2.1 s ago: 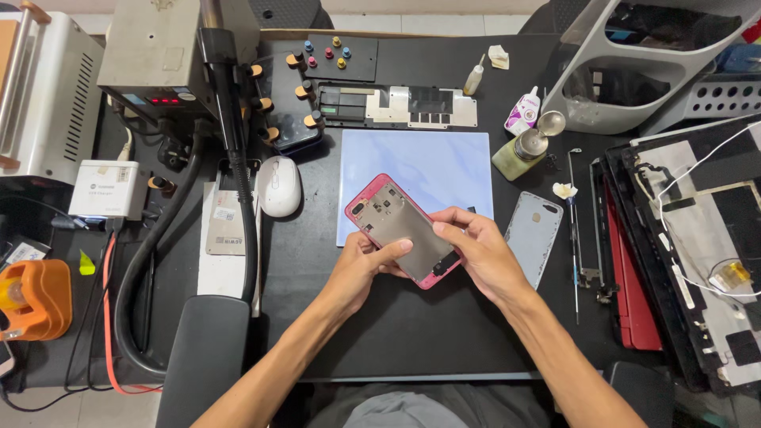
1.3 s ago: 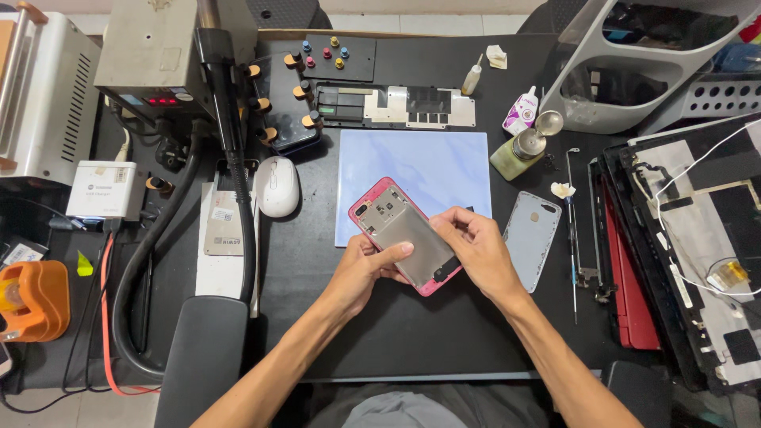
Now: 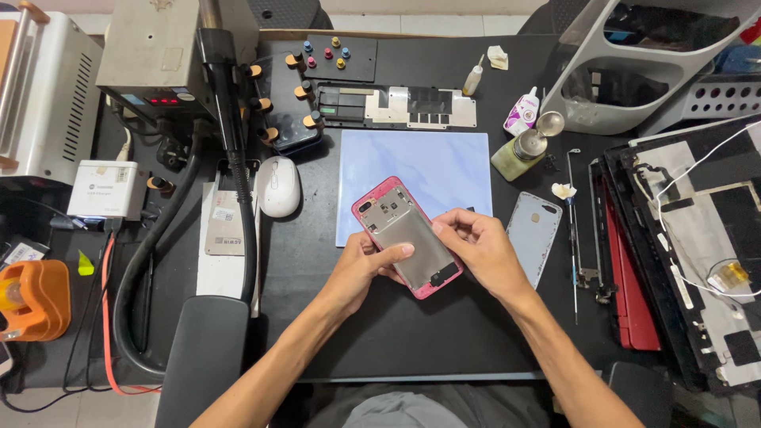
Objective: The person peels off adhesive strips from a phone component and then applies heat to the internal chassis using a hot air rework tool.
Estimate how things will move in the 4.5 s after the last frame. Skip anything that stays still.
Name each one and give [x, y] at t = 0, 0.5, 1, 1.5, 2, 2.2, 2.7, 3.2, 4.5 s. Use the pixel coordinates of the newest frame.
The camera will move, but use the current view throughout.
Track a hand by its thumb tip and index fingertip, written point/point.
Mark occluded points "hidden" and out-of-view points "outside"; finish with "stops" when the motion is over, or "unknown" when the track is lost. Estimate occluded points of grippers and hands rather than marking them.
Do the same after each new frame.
left hand: [408, 248]/[414, 245] [407, 248]/[415, 245] [416, 256]/[423, 249] [407, 250]/[414, 245] [402, 241]/[408, 238] [403, 245]/[410, 240] [404, 245]/[406, 241] [403, 242]/[409, 241] [403, 238]/[411, 228]
right hand: [436, 227]/[427, 231] [445, 238]/[431, 232] [442, 231]/[438, 240] [441, 242]/[428, 234] [452, 225]/[441, 218] [441, 238]/[436, 232] [436, 237]/[445, 233] [446, 224]/[449, 220] [437, 238]/[428, 234]

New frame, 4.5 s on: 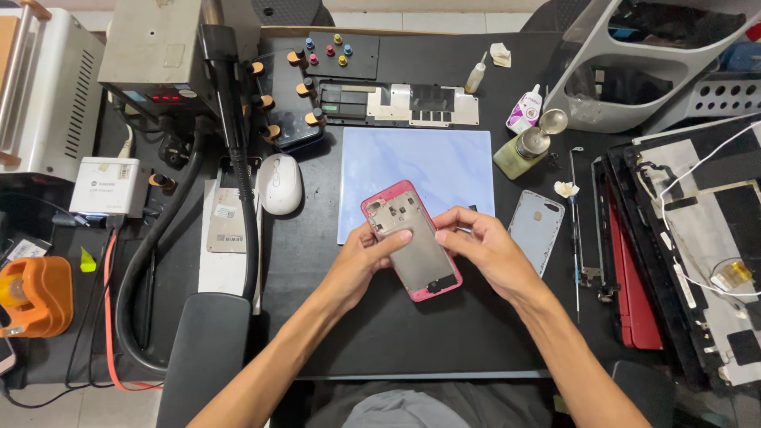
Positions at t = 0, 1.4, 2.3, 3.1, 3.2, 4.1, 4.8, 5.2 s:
pink phone chassis with metal interior: [411, 240] [420, 261] [421, 261] [421, 262] [424, 264] [423, 265] [428, 267] [429, 268]
left hand: [404, 235]/[413, 226] [414, 248]/[422, 240] [413, 247]/[423, 240] [414, 248]/[424, 241] [418, 252]/[426, 245] [419, 251]/[425, 245] [423, 255]/[429, 250] [425, 258]/[431, 250]
right hand: [439, 235]/[429, 231] [437, 231]/[421, 212] [437, 234]/[424, 211] [438, 228]/[424, 213] [437, 228]/[424, 215] [438, 226]/[426, 218] [438, 219]/[430, 224] [441, 221]/[433, 226]

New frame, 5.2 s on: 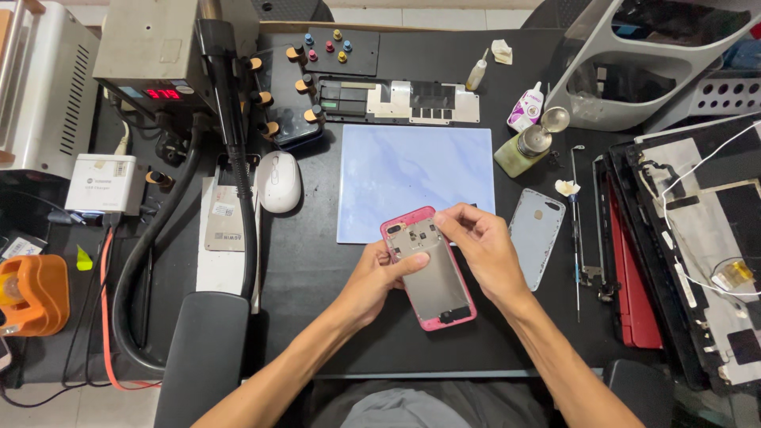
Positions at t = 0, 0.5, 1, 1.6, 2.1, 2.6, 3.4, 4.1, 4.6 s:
pink phone chassis with metal interior: [428, 267] [425, 270] [424, 270] [432, 280] [414, 276] [405, 271] [403, 280] [409, 285] [401, 280]
left hand: [423, 258]/[430, 250] [421, 256]/[429, 250] [421, 258]/[429, 251] [428, 269]/[438, 257] [419, 261]/[428, 250] [419, 254]/[421, 236] [419, 261]/[424, 243] [426, 265]/[431, 246] [420, 263]/[423, 244]
right hand: [440, 221]/[432, 226] [441, 228]/[431, 226] [443, 229]/[435, 226] [449, 211]/[449, 237] [455, 216]/[467, 228] [451, 221]/[435, 213] [443, 229]/[432, 233] [445, 217]/[437, 236] [445, 233]/[429, 230]

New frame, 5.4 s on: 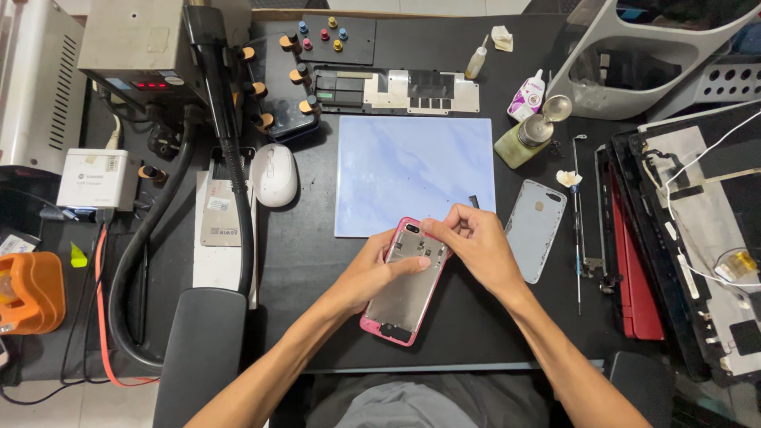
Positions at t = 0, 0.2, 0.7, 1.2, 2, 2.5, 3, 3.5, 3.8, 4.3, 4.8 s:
pink phone chassis with metal interior: [405, 281] [405, 280] [403, 283] [406, 283] [400, 280] [403, 278] [397, 266] [402, 279] [404, 283] stops
left hand: [425, 264]/[430, 244] [424, 264]/[429, 245] [423, 265]/[431, 242] [427, 265]/[432, 246] [422, 261]/[424, 245] [423, 260]/[425, 243] [414, 247]/[416, 232] [423, 265]/[431, 240] [425, 267]/[433, 246] [431, 275]/[436, 255] [427, 271]/[435, 249]
right hand: [429, 225]/[438, 238] [435, 220]/[441, 236] [435, 233]/[424, 230] [438, 217]/[433, 224] [436, 225]/[440, 220] [457, 202]/[468, 207] [468, 205]/[462, 196] [436, 232]/[419, 228] [432, 230]/[424, 237] [429, 217]/[438, 238] [432, 233]/[416, 229]

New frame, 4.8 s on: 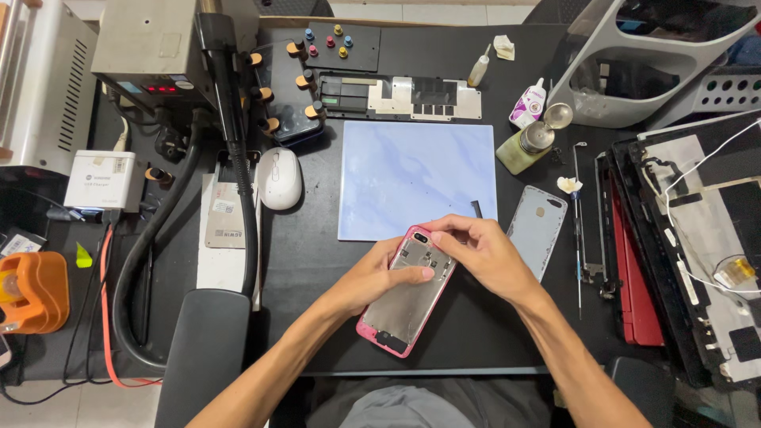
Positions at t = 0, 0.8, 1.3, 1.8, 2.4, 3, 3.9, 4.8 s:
right hand: [435, 237]/[419, 233] [448, 221]/[435, 219] [429, 232]/[429, 233] [430, 232]/[439, 229] [441, 220]/[446, 226] [439, 235]/[438, 226] [435, 245]/[446, 242] [444, 244]/[442, 246]

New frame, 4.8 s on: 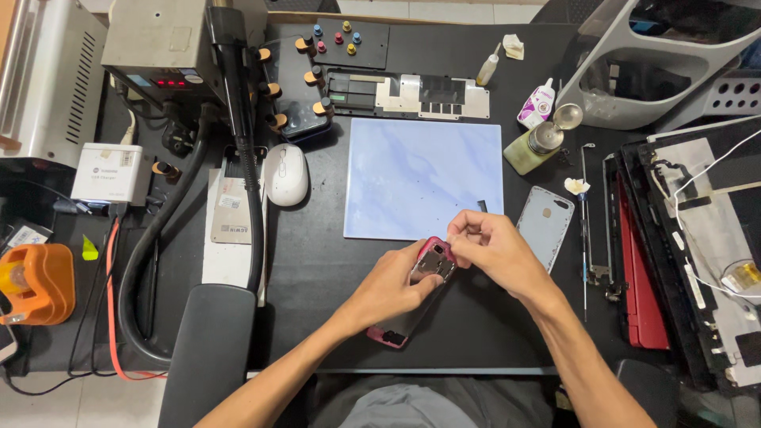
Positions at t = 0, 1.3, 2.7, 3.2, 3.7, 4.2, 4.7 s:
pink phone chassis with metal interior: [411, 292] [410, 294] [410, 296] [408, 297] [413, 305] [409, 304] [412, 314]
left hand: [439, 281]/[441, 254] [437, 283]/[441, 265] [436, 283]/[443, 267] [432, 287]/[439, 268] [436, 295]/[447, 278] [433, 297]/[444, 276] [437, 308]/[449, 291]
right hand: [451, 243]/[449, 245] [445, 240]/[427, 228] [434, 234]/[423, 237] [444, 243]/[427, 238] [434, 242]/[434, 252] [445, 248]/[432, 247] [434, 249]/[442, 262]

